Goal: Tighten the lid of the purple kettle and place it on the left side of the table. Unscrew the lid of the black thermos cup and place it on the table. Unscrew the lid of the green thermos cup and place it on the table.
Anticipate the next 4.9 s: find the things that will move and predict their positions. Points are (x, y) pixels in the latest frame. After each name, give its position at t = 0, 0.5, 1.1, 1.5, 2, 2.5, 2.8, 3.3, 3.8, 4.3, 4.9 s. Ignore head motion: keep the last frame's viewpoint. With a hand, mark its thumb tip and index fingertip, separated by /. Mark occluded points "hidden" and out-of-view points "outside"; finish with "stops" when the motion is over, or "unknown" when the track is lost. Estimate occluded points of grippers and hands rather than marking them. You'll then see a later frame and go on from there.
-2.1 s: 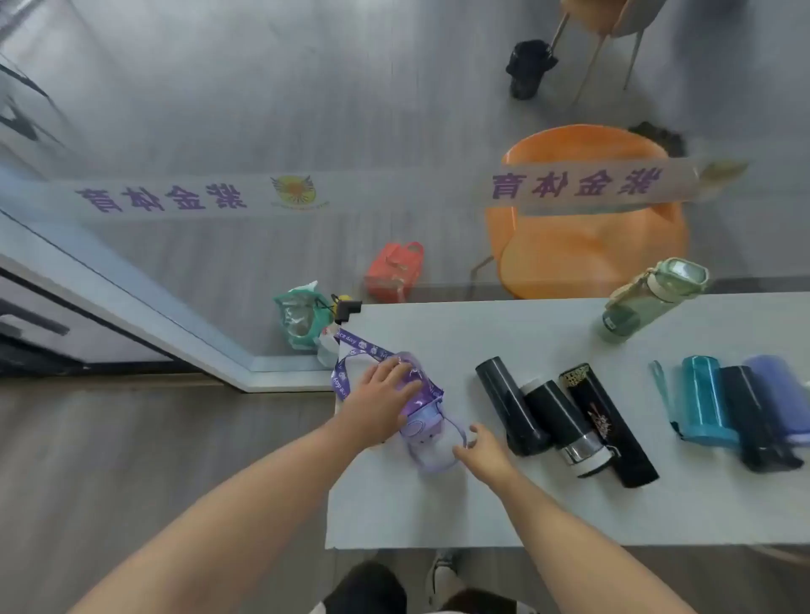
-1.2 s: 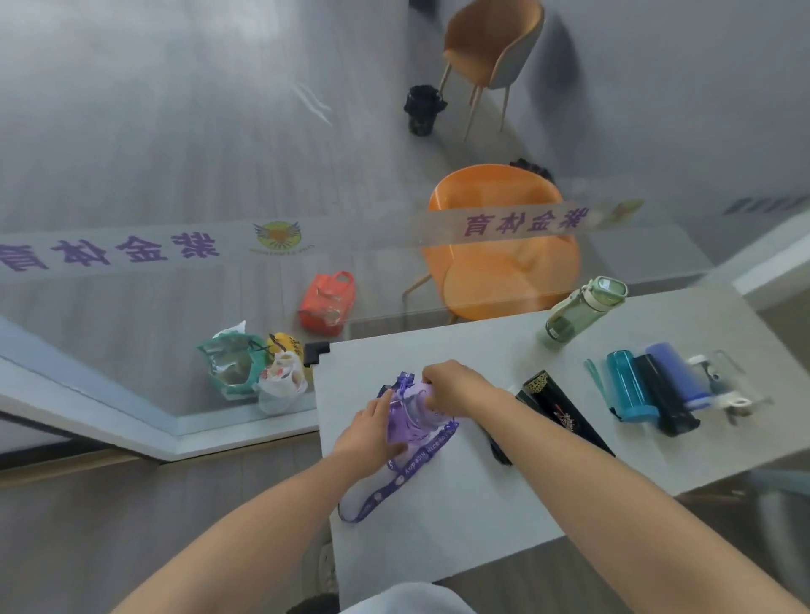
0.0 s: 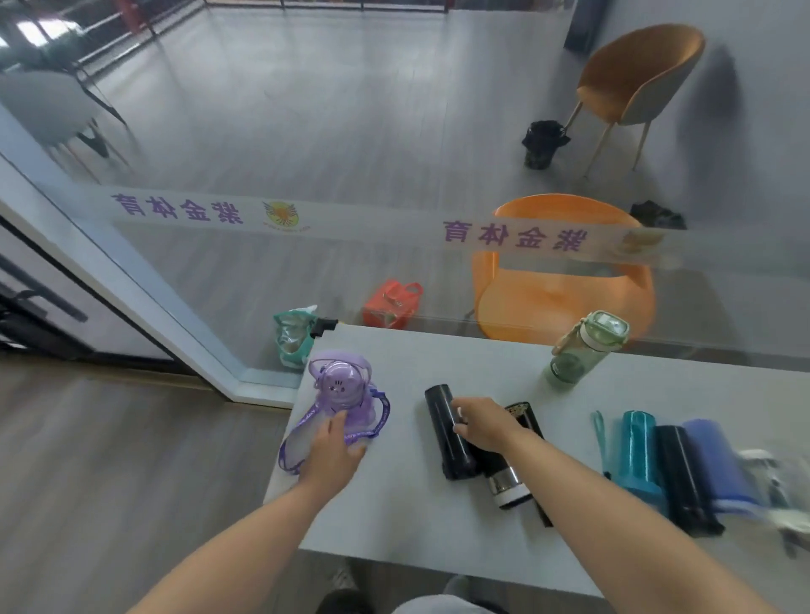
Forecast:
dark tumbler with black lid and loop: (451, 432) (448, 430) (426, 428) (423, 401) (420, 409) stops
dark green thermos with steel band: (501, 475) (501, 475) (501, 475) (501, 475) (481, 452) (474, 458) (481, 448) (483, 435) stops
tall black thermos with gold pattern: (530, 437) (530, 437) (530, 437) (530, 437) (530, 437) (530, 437) (530, 437) (530, 437) (530, 437) (510, 466) (553, 445)
left hand: (364, 445)/(344, 419) (452, 488)/(440, 460) (424, 458)/(413, 427) (415, 424)/(413, 393) (459, 489)/(466, 472) (472, 510)/(467, 483) (475, 484)/(475, 443) (475, 458)/(475, 432) (507, 467)/(507, 464) (540, 527)/(520, 496) (577, 462)/(567, 440)
right hand: (458, 425)/(456, 411) (476, 480)/(463, 449) (430, 447)/(437, 421) (434, 407)/(436, 402) (509, 490)/(501, 452) (468, 507)/(491, 454) (482, 451)/(482, 447) (494, 440)/(489, 425) (554, 460)/(546, 455) (559, 522)/(541, 479) (595, 441)/(579, 446)

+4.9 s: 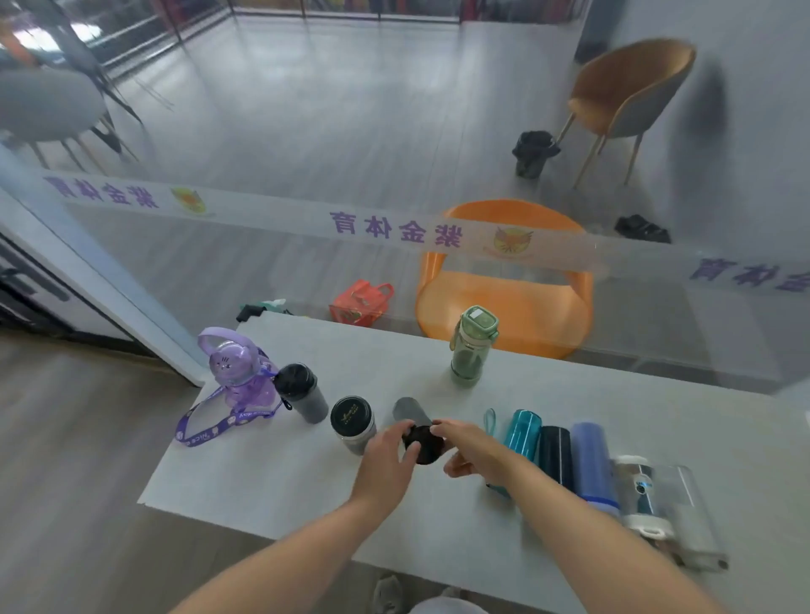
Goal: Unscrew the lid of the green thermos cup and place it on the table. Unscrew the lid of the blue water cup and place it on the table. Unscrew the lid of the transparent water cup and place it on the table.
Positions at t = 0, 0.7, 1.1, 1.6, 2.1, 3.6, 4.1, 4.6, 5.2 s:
tall black thermos with gold pattern: (418, 432) (418, 373) (416, 386) stops
teal bottle with wrist strap: (519, 441) (519, 441) (514, 450) (498, 446) (476, 444) (468, 444) stops
black bottle with flip lid: (556, 457) (556, 457) (556, 457) (556, 457) (556, 457) (548, 437) (537, 436) stops
periwinkle blue water cup: (594, 468) (594, 468) (594, 468) (594, 468) (594, 468) (594, 468) (577, 466) (568, 460) (562, 509)
left hand: (415, 444)/(414, 424) (417, 406)/(420, 374) (477, 476)/(480, 456) (487, 477)/(477, 451) (478, 460)/(476, 438) (554, 452)/(554, 430) (572, 491)/(568, 483) (566, 503)/(557, 479) (571, 526)/(556, 493)
right hand: (434, 425)/(423, 430) (500, 450)/(496, 441) (517, 490)/(524, 458) (495, 482)/(507, 441) (492, 446)/(491, 434) (572, 446)/(570, 433) (595, 486)/(593, 462) (588, 514)/(582, 462) (585, 513)/(582, 494)

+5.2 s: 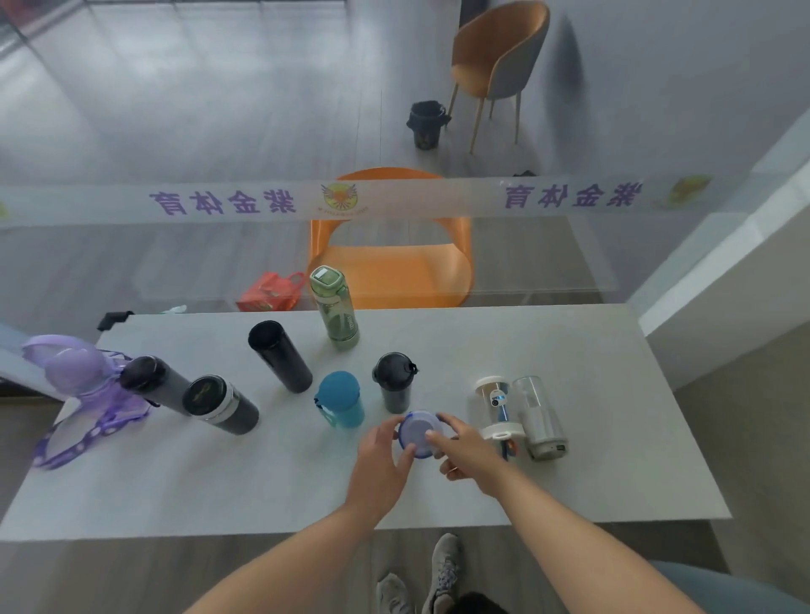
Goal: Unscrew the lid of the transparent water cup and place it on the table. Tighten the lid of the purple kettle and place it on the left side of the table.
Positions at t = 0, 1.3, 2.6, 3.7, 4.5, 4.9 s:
periwinkle blue water cup: (420, 434) (412, 413) stops
white-lidded cartoon bottle: (499, 410) (500, 408) (485, 381) stops
transparent water cup: (539, 417) (539, 417) (533, 419) (550, 387) stops
left hand: (414, 444)/(403, 420) (505, 445)/(501, 433) (499, 414)/(492, 379) (562, 399)/(547, 380) (436, 494)/(428, 474) (194, 580)/(196, 552)
right hand: (427, 430)/(433, 416) (518, 441)/(506, 418) (540, 393)/(533, 391) (572, 392)/(566, 383) (488, 478)/(490, 463) (255, 540)/(260, 509)

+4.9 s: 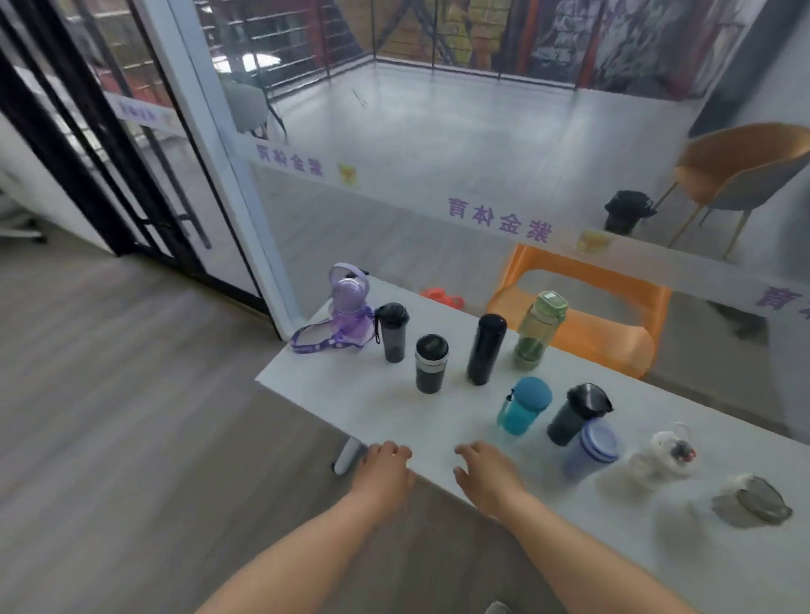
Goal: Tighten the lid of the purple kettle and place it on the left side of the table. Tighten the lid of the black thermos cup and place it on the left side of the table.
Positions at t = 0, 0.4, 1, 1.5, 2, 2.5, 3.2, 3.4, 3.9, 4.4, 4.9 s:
purple kettle with strap: (352, 308) (352, 308) (350, 307) (356, 309) (371, 286) (379, 274) stops
dark tumbler with black lid and loop: (392, 332) (392, 332) (392, 332) (392, 332) (392, 332) (392, 332) (392, 332) (392, 332) (393, 327) (402, 316) (413, 291)
left hand: (408, 465)/(407, 450) (339, 377)/(340, 363) (332, 301)/(322, 275) (345, 293)/(345, 278) (363, 270)/(361, 254) (369, 262)/(368, 243) (364, 263)/(363, 244) (361, 264)/(364, 247) (367, 295)/(378, 287) (384, 302)/(394, 292) (367, 275)/(376, 256)
right hand: (456, 464)/(457, 447) (367, 367)/(367, 355) (350, 296)/(365, 265) (345, 297)/(367, 276) (364, 274)/(388, 255) (371, 262)/(393, 240) (376, 261)/(406, 238) (382, 268)/(404, 254) (377, 308)/(402, 294) (389, 305)/(405, 296) (404, 279)/(423, 265)

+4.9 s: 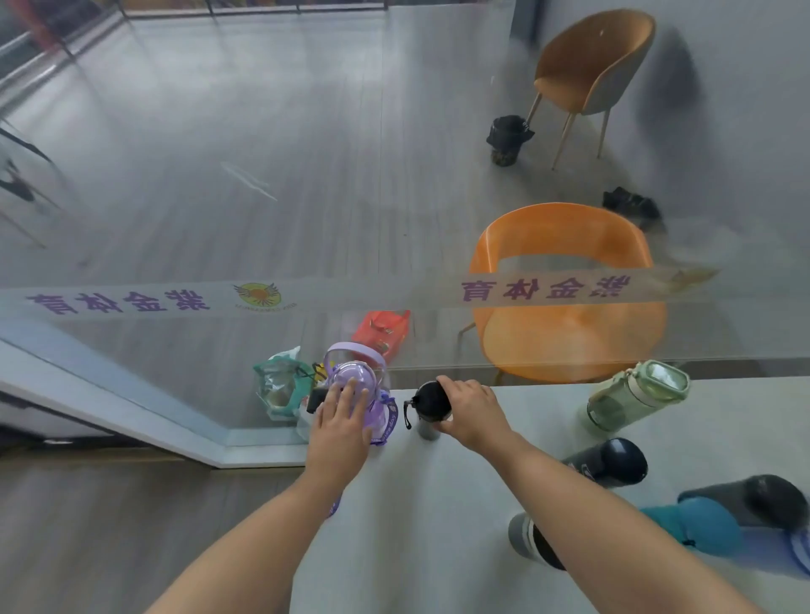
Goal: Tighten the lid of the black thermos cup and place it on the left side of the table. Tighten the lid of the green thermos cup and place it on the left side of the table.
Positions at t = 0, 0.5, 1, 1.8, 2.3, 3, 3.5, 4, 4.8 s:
dark tumbler with black lid and loop: (430, 408) (424, 393) (426, 391) (435, 393) stops
dark green thermos with steel band: (537, 541) (537, 541) (537, 541) (537, 541) (549, 551) (503, 417) (500, 393) (502, 395) (514, 392)
left hand: (367, 436)/(362, 396) (359, 439)/(359, 396) (368, 437)/(364, 396) (443, 468)/(445, 444) (527, 565)/(533, 527) (452, 406)/(450, 374) (447, 402)/(444, 366) (452, 404)/(449, 363) (523, 423)/(527, 392)
right hand: (431, 420)/(440, 378) (425, 404)/(432, 363) (426, 401)/(437, 361) (491, 448)/(498, 405) (557, 577)/(548, 511) (511, 432)/(503, 385) (505, 411)/(497, 367) (506, 415)/(499, 369) (607, 488)/(597, 430)

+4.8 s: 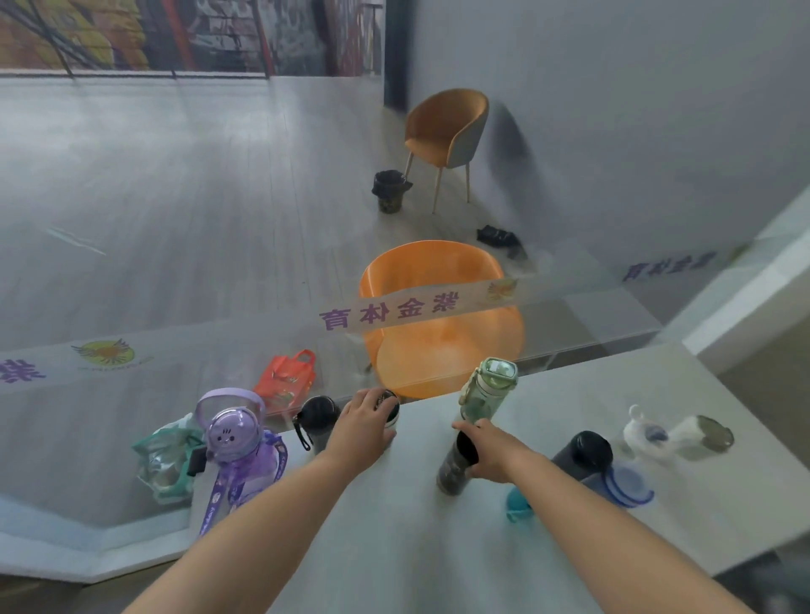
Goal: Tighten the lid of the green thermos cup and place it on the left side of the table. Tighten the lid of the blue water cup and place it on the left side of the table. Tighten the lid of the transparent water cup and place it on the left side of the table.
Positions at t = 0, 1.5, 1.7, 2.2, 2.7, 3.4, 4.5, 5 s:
tall black thermos with gold pattern: (458, 462) (446, 394) (447, 396) (448, 397) (448, 396) (449, 397) (442, 389) (442, 389)
teal bottle with wrist strap: (521, 504) (521, 504) (521, 504) (521, 504) (521, 504) (521, 504) (532, 483) (534, 407)
left hand: (391, 430)/(393, 402) (437, 398)/(427, 359) (452, 397)/(446, 360) (452, 394)/(447, 366) (452, 394)/(447, 366) (455, 393)/(449, 366) (500, 402)/(502, 394) (517, 370)/(515, 364)
right hand: (466, 471)/(455, 424) (454, 381)/(441, 330) (486, 393)/(475, 353) (495, 388)/(480, 358) (494, 391)/(479, 359) (495, 388)/(481, 356) (554, 491)/(529, 459) (551, 406)/(528, 386)

